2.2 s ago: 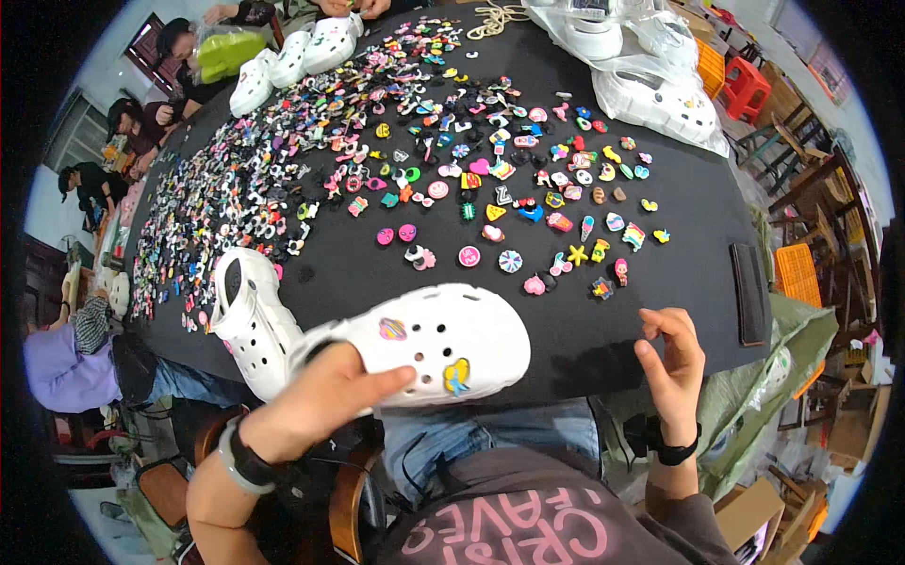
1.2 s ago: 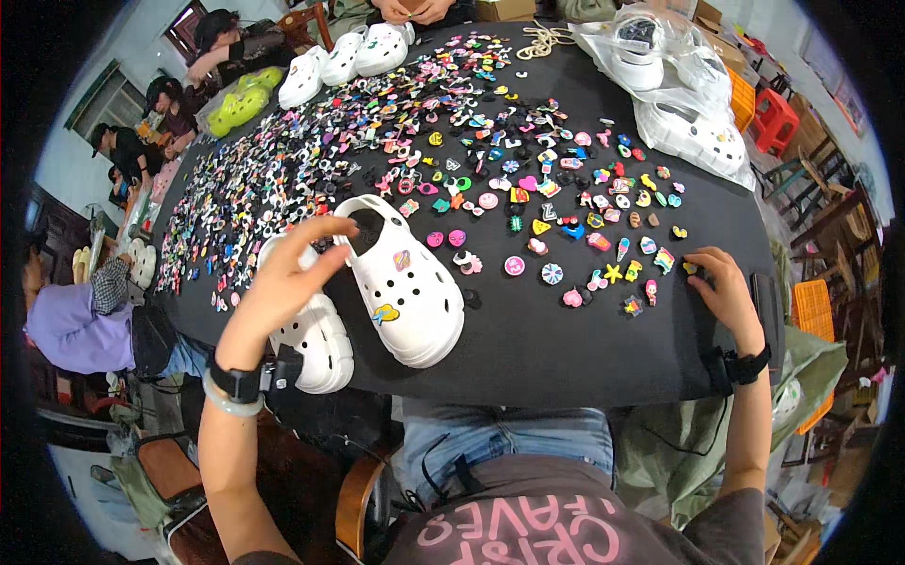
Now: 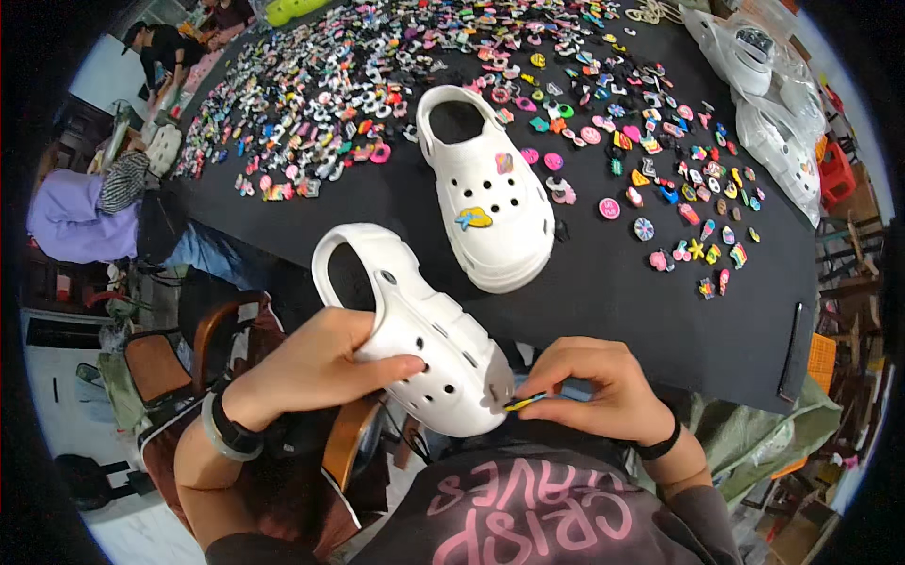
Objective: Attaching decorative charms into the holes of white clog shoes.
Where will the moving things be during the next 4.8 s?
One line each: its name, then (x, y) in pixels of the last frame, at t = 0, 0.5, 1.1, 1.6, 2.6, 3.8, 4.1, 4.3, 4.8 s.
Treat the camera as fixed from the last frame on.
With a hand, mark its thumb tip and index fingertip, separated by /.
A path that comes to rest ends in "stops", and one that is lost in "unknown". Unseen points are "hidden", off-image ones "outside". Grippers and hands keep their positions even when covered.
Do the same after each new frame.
white clog: (424, 339) (485, 336) (551, 346) (561, 348) (539, 351) (553, 341) (562, 337) (564, 338) (557, 342)
yellow and blue charm: (522, 403) (545, 399) (635, 393) (632, 367) (610, 352) (625, 345) (612, 354) stops
left hand: (416, 365)/(413, 352) (497, 391)/(488, 379) (577, 433)/(603, 384) (587, 408)/(605, 380) (585, 407)/(601, 389) (570, 401)/(587, 346) (569, 399)/(592, 346) (567, 405)/(582, 343) (536, 414)/(567, 347)
right hand: (532, 413)/(527, 387) (559, 408)/(554, 394) (635, 409)/(637, 392) (629, 388)/(639, 358) (610, 372)/(585, 312) (613, 363)/(638, 335) (604, 373)/(647, 333) (614, 375)/(642, 344) (606, 380)/(634, 351)

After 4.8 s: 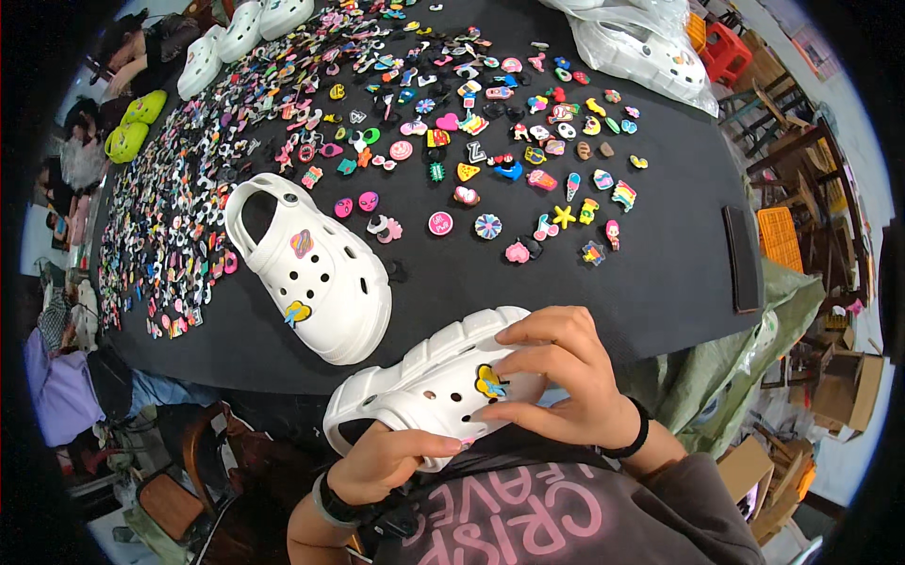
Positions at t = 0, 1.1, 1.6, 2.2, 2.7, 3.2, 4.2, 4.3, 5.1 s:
white clog: (431, 388) (244, 331) (240, 368) stops
yellow and blue charm: (491, 383) (256, 366) (246, 390) stops
round hot pink charm: (368, 201) (368, 201) (368, 201) (368, 201) (368, 201) (368, 201) (296, 301) (297, 301) (287, 308)
left hand: (443, 460)/(460, 377) (244, 342)/(239, 329) (197, 249)/(194, 229) (260, 277)/(265, 232) (256, 288)/(255, 272) (222, 336)/(219, 319) (262, 303)/(261, 269) (262, 304)/(261, 269) (253, 308)/(254, 277)
right hand: (492, 412)/(507, 376) (533, 393)/(533, 368) (541, 370)/(542, 349) (550, 370)/(550, 352) (513, 376)/(506, 356) (418, 284)/(403, 256) (306, 303)/(299, 290) (306, 303)/(300, 290) (297, 309)/(295, 291)

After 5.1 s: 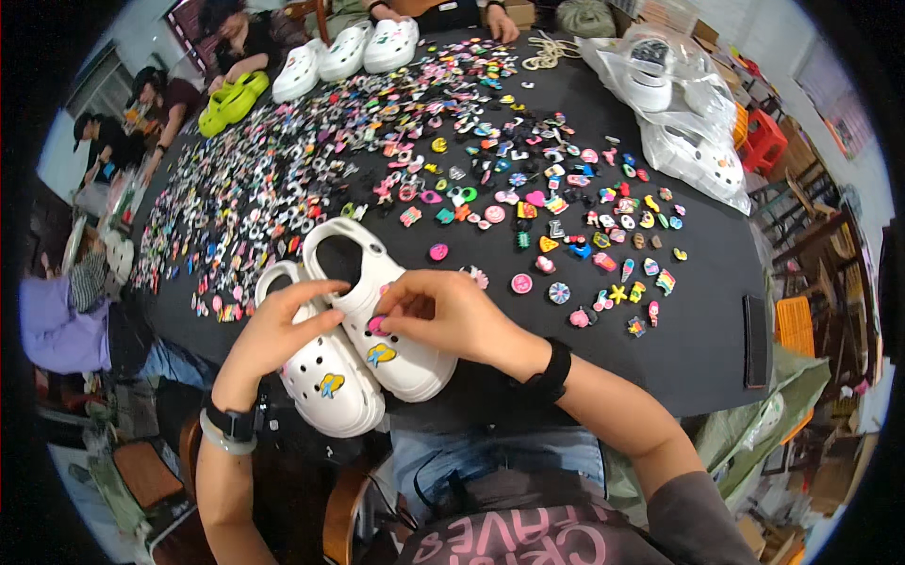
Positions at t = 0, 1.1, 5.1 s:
round hot pink charm: (378, 325) (454, 272) (454, 272)
left hand: (338, 317)/(342, 291) (320, 337)/(323, 308) unknown
right hand: (386, 328)/(386, 313) (420, 355)/(413, 351) (433, 438)/(390, 428)

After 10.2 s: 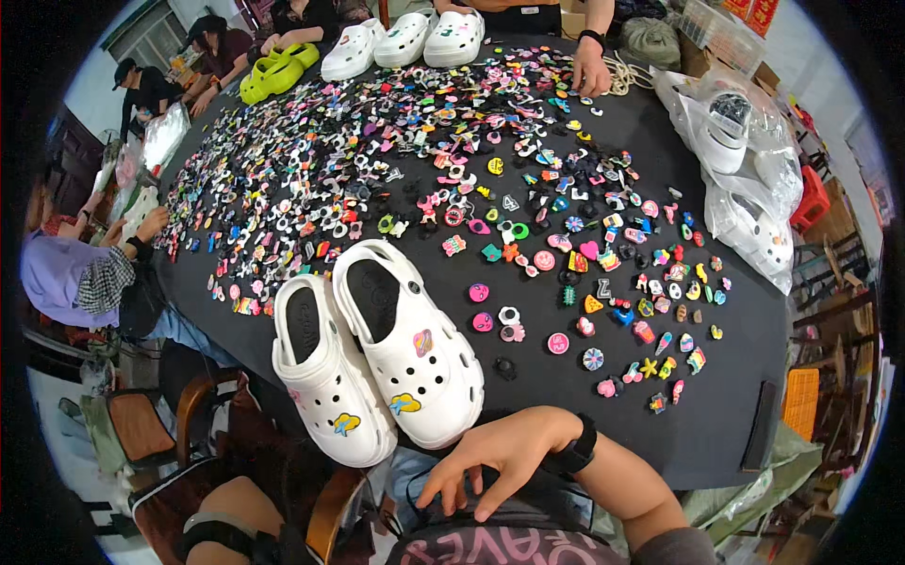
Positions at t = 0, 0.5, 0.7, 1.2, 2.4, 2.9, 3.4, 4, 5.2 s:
white clog: (416, 350) (416, 350) (416, 350) (416, 350) (401, 356) (401, 351) (368, 421) (368, 387) (439, 350)
white clog: (331, 381) (331, 381) (331, 381) (331, 381) (338, 415) (340, 416) (333, 476) (353, 460) (344, 354)
yellow and blue charm: (345, 424) (345, 424) (345, 424) (345, 424) (340, 435) (340, 434) (367, 496) (381, 475) (341, 387)
right hand: (486, 517)/(423, 501) (484, 522)/(420, 505) (498, 521)/(429, 506) (449, 404)/(434, 392) (457, 494)/(420, 478) (451, 491)/(414, 474) (492, 524)/(427, 509) (496, 520)/(436, 504) (497, 350)/(495, 319)

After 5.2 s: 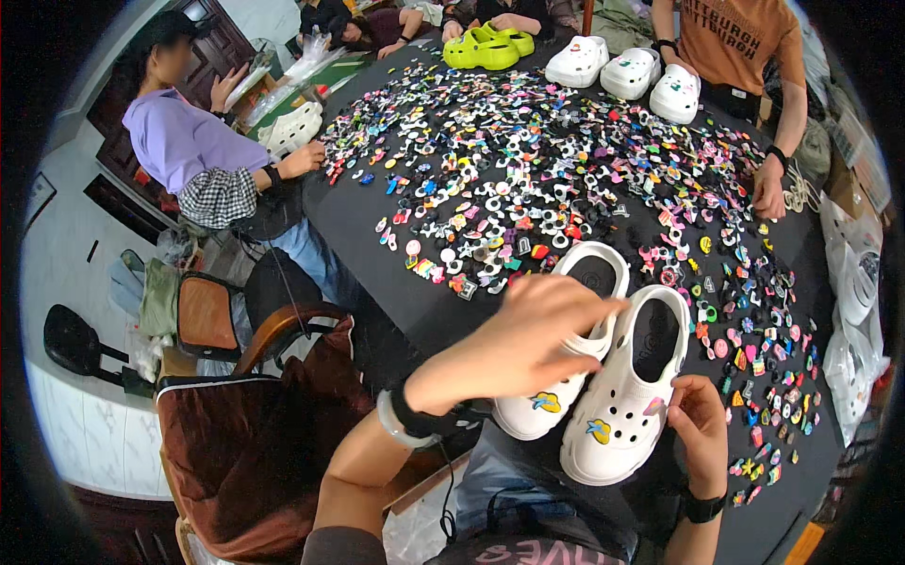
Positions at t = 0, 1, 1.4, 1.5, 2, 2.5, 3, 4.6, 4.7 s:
white clog: (552, 370) (556, 342) stops
pale pink and white charm: hidden (448, 255) (434, 254) (432, 251) (429, 264) (607, 420) (606, 409) (487, 296) (482, 301)
left hand: (580, 359)/(605, 310) (443, 263)/(441, 250) (433, 261)/(427, 256) (427, 256)/(421, 252) (426, 274)/(423, 256) (595, 427)/(607, 403) (591, 415)/(600, 398) (476, 302)/(470, 286) (466, 302)/(462, 282)
right hand: (667, 412)/(674, 385) (676, 409)/(680, 398) (678, 415)/(682, 404) (675, 412)/(679, 401) (666, 406)/(664, 391) (656, 408)/(654, 391) (651, 412)/(651, 395) (663, 448)/(660, 432) (676, 440)/(676, 426)

